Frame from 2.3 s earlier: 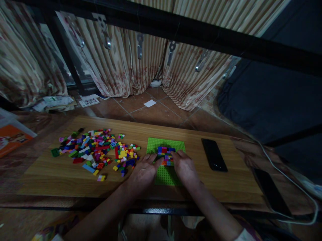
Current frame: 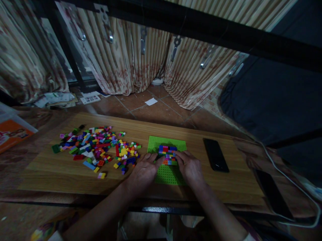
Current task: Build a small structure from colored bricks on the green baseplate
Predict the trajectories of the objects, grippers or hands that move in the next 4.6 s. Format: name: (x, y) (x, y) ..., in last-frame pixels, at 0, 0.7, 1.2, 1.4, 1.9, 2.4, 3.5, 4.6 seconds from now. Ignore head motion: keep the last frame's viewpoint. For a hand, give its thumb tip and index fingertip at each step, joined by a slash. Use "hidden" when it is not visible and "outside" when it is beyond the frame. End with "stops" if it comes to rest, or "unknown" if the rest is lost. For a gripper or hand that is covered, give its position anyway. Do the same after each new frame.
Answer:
left hand: (156, 167)/(165, 159) (155, 167)/(165, 159) (154, 167)/(164, 158) (154, 167)/(164, 158) (154, 167)/(165, 158) (155, 167)/(164, 158) (154, 168)/(164, 159) (128, 160)/(133, 159)
right hand: (177, 156)/(173, 153) (176, 155)/(170, 154) (177, 154)/(171, 153) (182, 150)/(179, 149) (179, 152)/(175, 148) (177, 151)/(176, 147) (175, 149)/(176, 150) (180, 147)/(179, 148)

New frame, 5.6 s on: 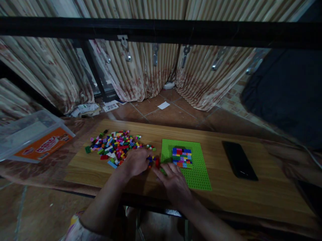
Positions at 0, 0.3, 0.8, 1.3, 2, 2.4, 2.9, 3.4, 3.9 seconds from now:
long red brick: (157, 162) (156, 164) (158, 165) (183, 159) (171, 172) (161, 172) (158, 169) (159, 170) (161, 171)
long yellow brick: hidden hidden hidden hidden hidden hidden hidden (168, 158) (175, 159)
left hand: (147, 160)/(153, 160) (149, 157)/(155, 157) (159, 154)/(162, 153) (179, 160)/(181, 160) (143, 153)/(147, 152) (132, 156)/(138, 153) (137, 157)/(141, 151) (169, 162)/(170, 160) (170, 152)/(169, 153)
right hand: (160, 177)/(154, 168) (157, 176)/(154, 171) (163, 170)/(159, 170) (188, 157)/(184, 157) (177, 175)/(173, 175) (166, 175)/(165, 177) (163, 174)/(163, 175) (169, 163)/(169, 160) (176, 161)/(174, 159)

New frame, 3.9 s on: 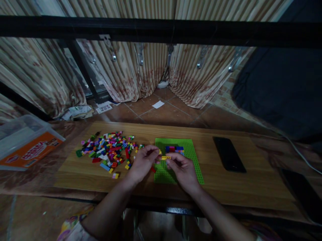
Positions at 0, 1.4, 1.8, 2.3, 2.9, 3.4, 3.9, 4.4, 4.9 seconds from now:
long yellow brick: (166, 158) (182, 153) (173, 153) (169, 152) (169, 153) (170, 152) (171, 152) hidden hidden
left hand: (161, 151)/(160, 153) (171, 160)/(173, 156) (170, 159)/(171, 155) (169, 160)/(169, 153) (170, 162)/(170, 154) (169, 163)/(169, 153) (168, 163)/(168, 152) (170, 157)/(172, 153) (174, 160)/(174, 155)
right hand: (167, 160)/(165, 157) (185, 153)/(183, 153) (179, 153)/(175, 153) (174, 154)/(170, 153) (173, 155)/(169, 154) (173, 155)/(168, 154) (177, 153)/(171, 150) (177, 159)/(174, 154) (173, 162)/(172, 158)

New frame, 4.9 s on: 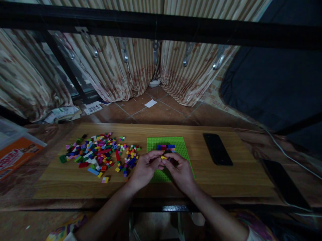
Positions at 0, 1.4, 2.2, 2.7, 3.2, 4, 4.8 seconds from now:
long red brick: hidden hidden (142, 170) (141, 174) (174, 154) (170, 150) (170, 149)
small yellow brick: (164, 157) (184, 149) (147, 168) (142, 166) stops
small yellow brick: hidden hidden (135, 160) (137, 158) (142, 159) stops
left hand: (164, 159)/(165, 154) (156, 156)/(157, 157) (134, 162)/(137, 164) (137, 160)/(140, 159) (139, 160)/(140, 158) (163, 163)/(166, 153) (162, 164)/(167, 152)
right hand: (164, 161)/(163, 157) (182, 150)/(181, 149) (148, 168)/(146, 165) (144, 175)/(144, 176) (177, 154)/(176, 155) (173, 152)/(173, 150) (174, 148)/(174, 148)

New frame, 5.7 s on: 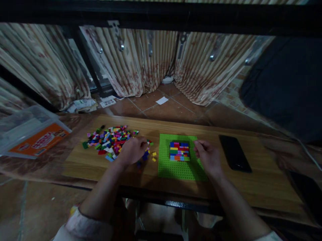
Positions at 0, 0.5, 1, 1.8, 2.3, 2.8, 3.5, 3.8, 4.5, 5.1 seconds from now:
dark blue brick: hidden hidden hidden (175, 162) (194, 153) (190, 154) (188, 152) stops
left hand: (147, 144)/(147, 147) (145, 155)/(147, 151) (147, 153)/(147, 150) (176, 161)/(176, 157) (174, 157)/(173, 154) (181, 170)/(184, 158) (183, 174)/(187, 159) (184, 175)/(188, 159) (185, 173)/(188, 160) (176, 163)/(180, 156)
right hand: (195, 141)/(194, 145) (191, 143)/(190, 146) (194, 141)/(193, 144) (176, 170)/(176, 158) (193, 158)/(192, 150) (189, 159)/(187, 151) (189, 156)/(188, 149) (187, 154)/(188, 150) (185, 155)/(188, 151) (195, 142)/(197, 145)

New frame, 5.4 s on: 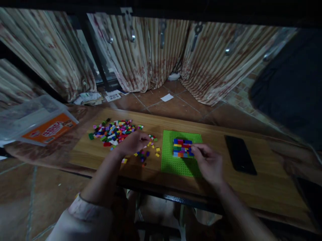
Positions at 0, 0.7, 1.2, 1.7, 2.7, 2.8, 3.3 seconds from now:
small yellow brick: (157, 155) (157, 155) (170, 161) (195, 158) hidden hidden hidden
left hand: (150, 143)/(151, 146) (145, 147)/(151, 147) (156, 150)/(159, 149) (171, 157)/(175, 148) (180, 166)/(191, 156) stops
right hand: (194, 148)/(191, 148) (164, 162)/(162, 161) (171, 163)/(170, 162) (197, 160)/(195, 158) (194, 158)/(190, 154) (194, 158)/(190, 154) (191, 153)/(192, 152)

